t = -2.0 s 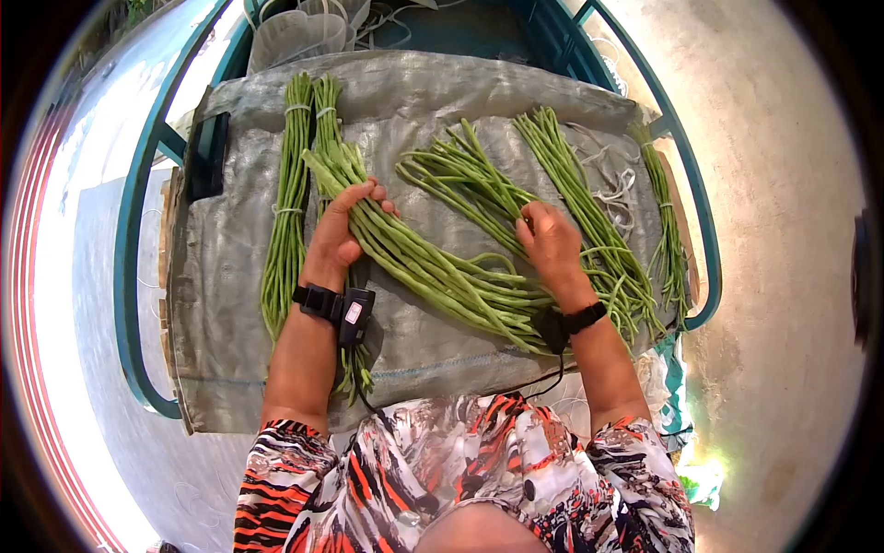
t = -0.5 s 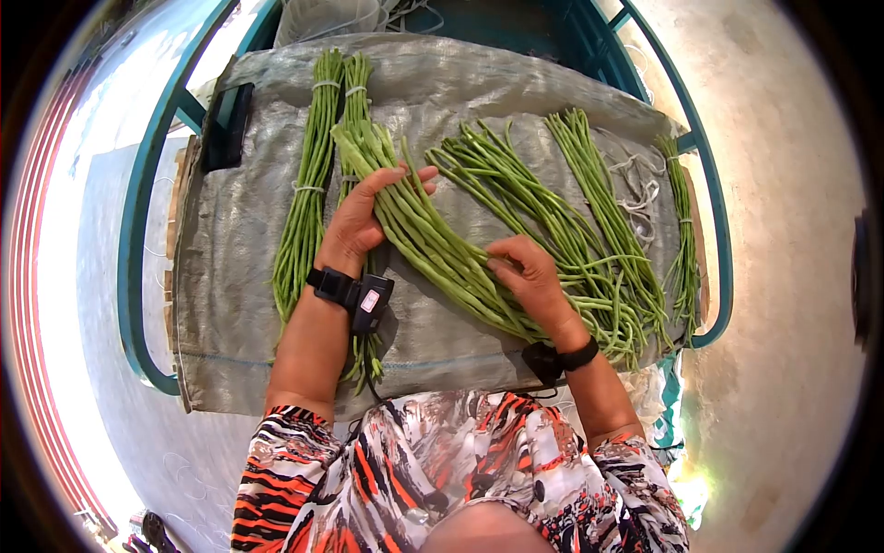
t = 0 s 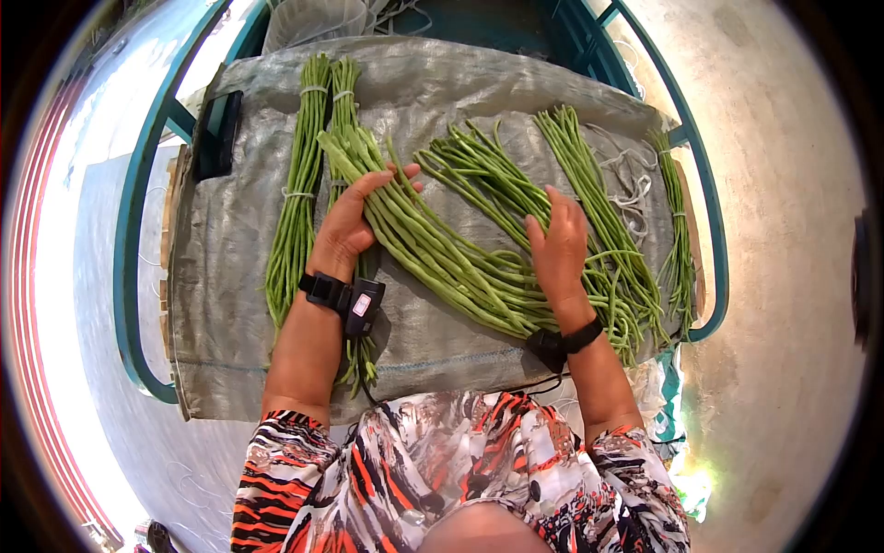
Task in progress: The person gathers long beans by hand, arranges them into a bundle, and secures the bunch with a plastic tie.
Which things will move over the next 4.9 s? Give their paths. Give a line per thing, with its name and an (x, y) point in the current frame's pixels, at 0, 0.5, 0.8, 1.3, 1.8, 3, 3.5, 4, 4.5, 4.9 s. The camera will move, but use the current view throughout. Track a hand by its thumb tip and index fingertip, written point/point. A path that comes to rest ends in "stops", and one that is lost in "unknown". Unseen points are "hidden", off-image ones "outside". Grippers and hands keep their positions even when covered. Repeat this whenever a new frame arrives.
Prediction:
thick bunch of long beans: (428, 252) (419, 247) (418, 242) (419, 244) (418, 240) (442, 264) stops
pile of dark green long beans: (504, 191) (504, 191) (504, 191) (504, 191) (504, 191) (504, 191) (504, 191) (517, 204) (508, 207) (508, 207)
left hand: (389, 175)/(395, 169) (387, 174)/(405, 172) (386, 174)/(407, 169) (386, 171)/(394, 170) (373, 161)/(392, 167) (367, 166)/(384, 162) (359, 174)/(382, 162) (354, 181)/(378, 166) (362, 173)/(382, 164) (367, 170)/(382, 165)
right hand: (536, 213)/(548, 194) (489, 219)/(489, 212) (455, 233)/(457, 226) (464, 211)/(465, 205) (443, 223)/(442, 219) (569, 267)/(576, 262) (543, 258)/(548, 254) (551, 235)/(558, 213) (569, 232)/(574, 213) (598, 217)/(608, 203)

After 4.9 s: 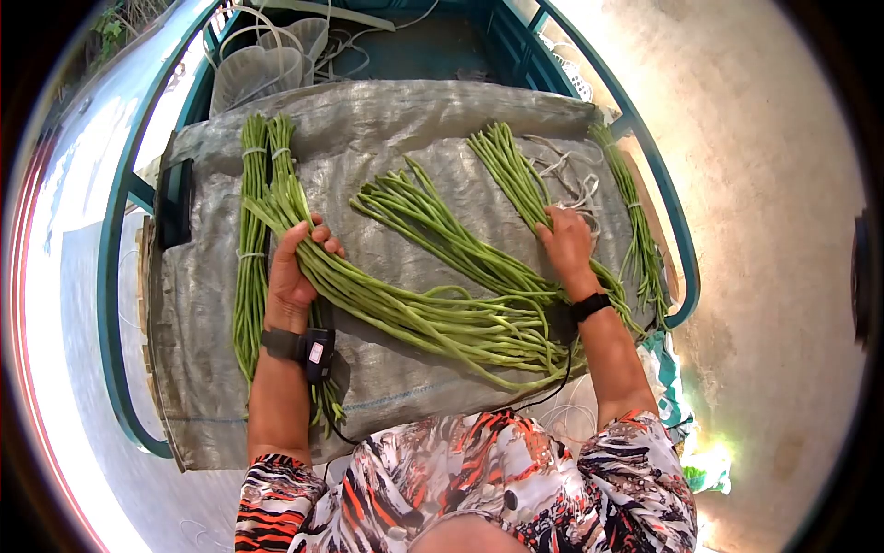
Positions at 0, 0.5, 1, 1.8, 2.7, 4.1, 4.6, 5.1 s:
thick bunch of long beans: (384, 306) (383, 305) (385, 305) (357, 296) (368, 294) (384, 303) stops
pile of pale green long beans: (530, 200) (515, 208) (515, 203) (514, 218) stops
right hand: (542, 227)/(551, 211) (512, 252)/(513, 240) (532, 209)/(538, 205) (396, 254)/(394, 238) (415, 300)/(417, 289) (529, 246)/(537, 237) (547, 221)/(540, 221) (551, 231)/(557, 210)

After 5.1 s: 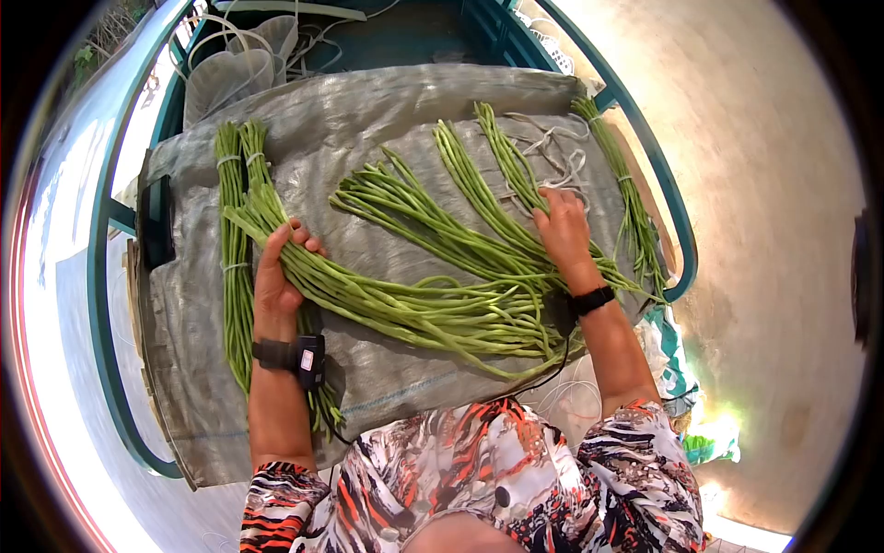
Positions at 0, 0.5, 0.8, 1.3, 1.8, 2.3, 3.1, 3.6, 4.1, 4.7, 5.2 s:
thin bundle of long beans: (628, 189) (628, 189) (628, 189) (628, 189) (628, 189) (628, 189) (628, 189) (626, 186) (609, 190) stops
right hand: (538, 211)/(543, 190) (516, 224)/(512, 213) (538, 208)/(546, 198) (543, 203)/(550, 196) (538, 219)/(542, 212) (543, 225)/(549, 222) (545, 202)/(553, 185) (626, 210)/(644, 206) (605, 217)/(607, 209) (619, 186)/(621, 189) (647, 157)/(646, 163)

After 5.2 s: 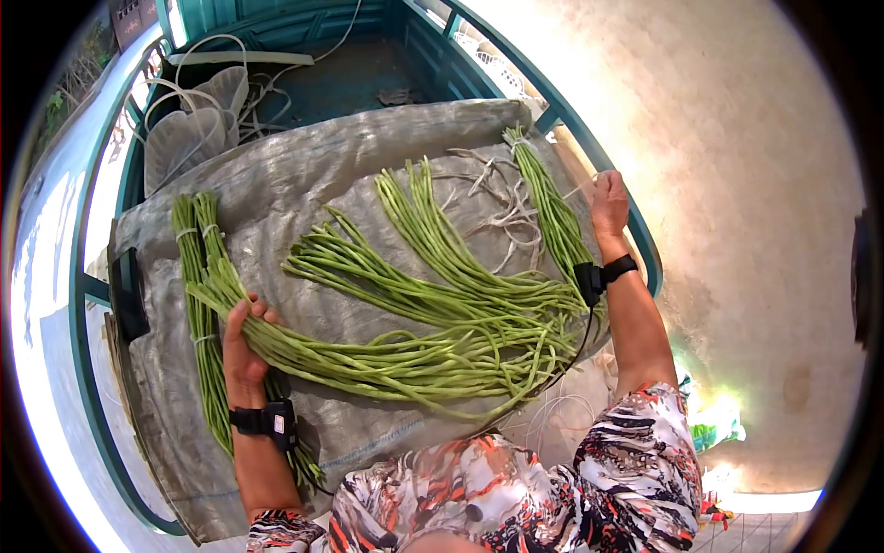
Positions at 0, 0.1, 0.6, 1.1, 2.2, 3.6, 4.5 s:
thick bunch of long beans: (340, 364) (339, 364) (341, 366) (343, 366) (342, 365) (335, 368) (290, 353)
white plastic tie: (577, 189) (579, 192) (492, 182) (440, 241) stops
white plastic tie: (518, 142) (518, 142) (518, 142) (518, 142) (514, 104) hidden hidden
right hand: (595, 175)/(594, 180) (607, 173)/(601, 178) (505, 212)/(502, 206) (546, 181)/(545, 177) (564, 80)/(564, 87) (555, 150)/(545, 151) (338, 371)/(329, 352)

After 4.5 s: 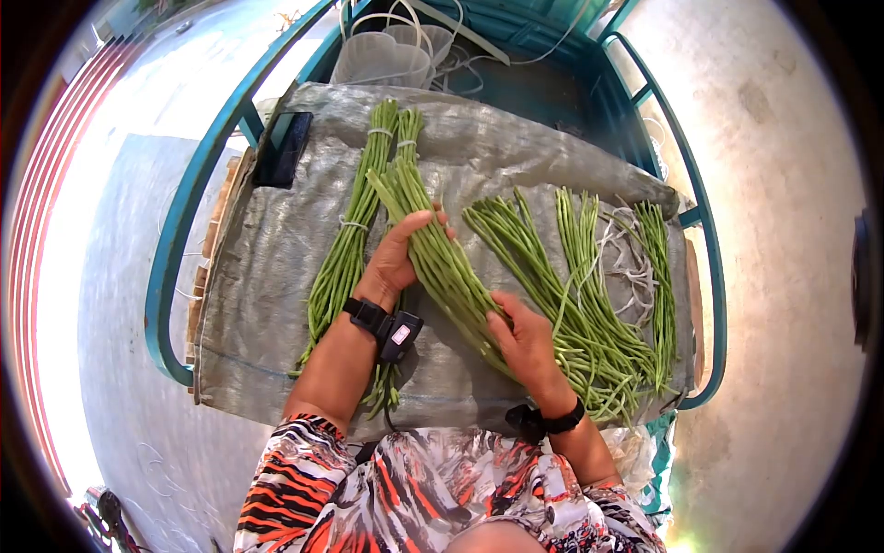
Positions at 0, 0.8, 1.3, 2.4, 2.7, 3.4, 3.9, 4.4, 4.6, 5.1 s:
thick bunch of long beans: (450, 281) (447, 283) (457, 289) (486, 313) (480, 309) (457, 288) (470, 300) (485, 316) stops
right hand: (495, 315)/(494, 297) (477, 299)/(471, 283) (512, 314)/(507, 305) (673, 294)/(673, 303) (704, 265)/(689, 259) (516, 319)/(508, 302) (510, 338)/(510, 325) (658, 335)/(660, 335) (659, 327)/(663, 329) (674, 315)/(675, 320)

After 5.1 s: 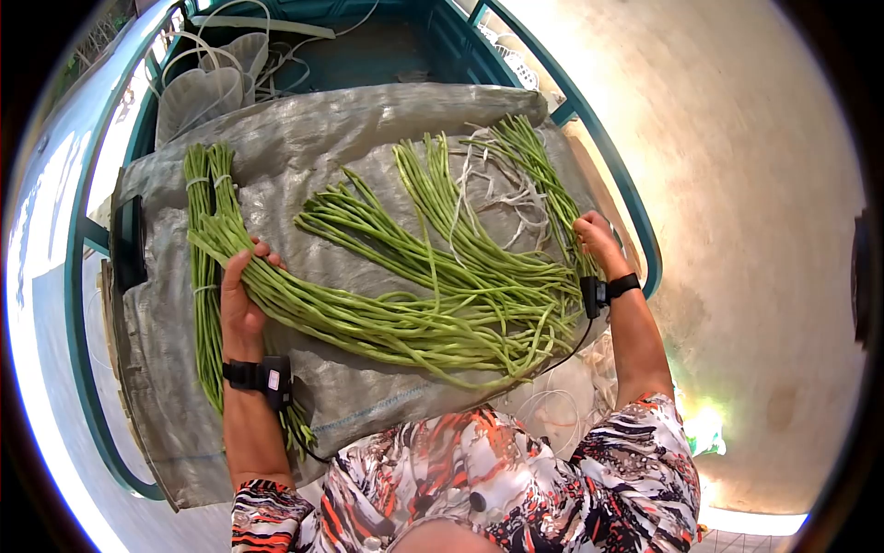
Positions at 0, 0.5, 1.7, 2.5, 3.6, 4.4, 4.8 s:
thick bunch of long beans: (345, 318) (346, 319) (338, 319) (302, 310) (298, 313) (343, 316) (345, 317)
thin bundle of long beans: (562, 210) (562, 211) (551, 199) (550, 207) (550, 207) (550, 207) (550, 190)
right hand: (575, 223)/(579, 227) (574, 226)/(574, 230) (528, 220)/(533, 231) (346, 326)/(327, 308) (352, 312)/(333, 283) (496, 239)/(496, 227) (558, 206)/(565, 189)

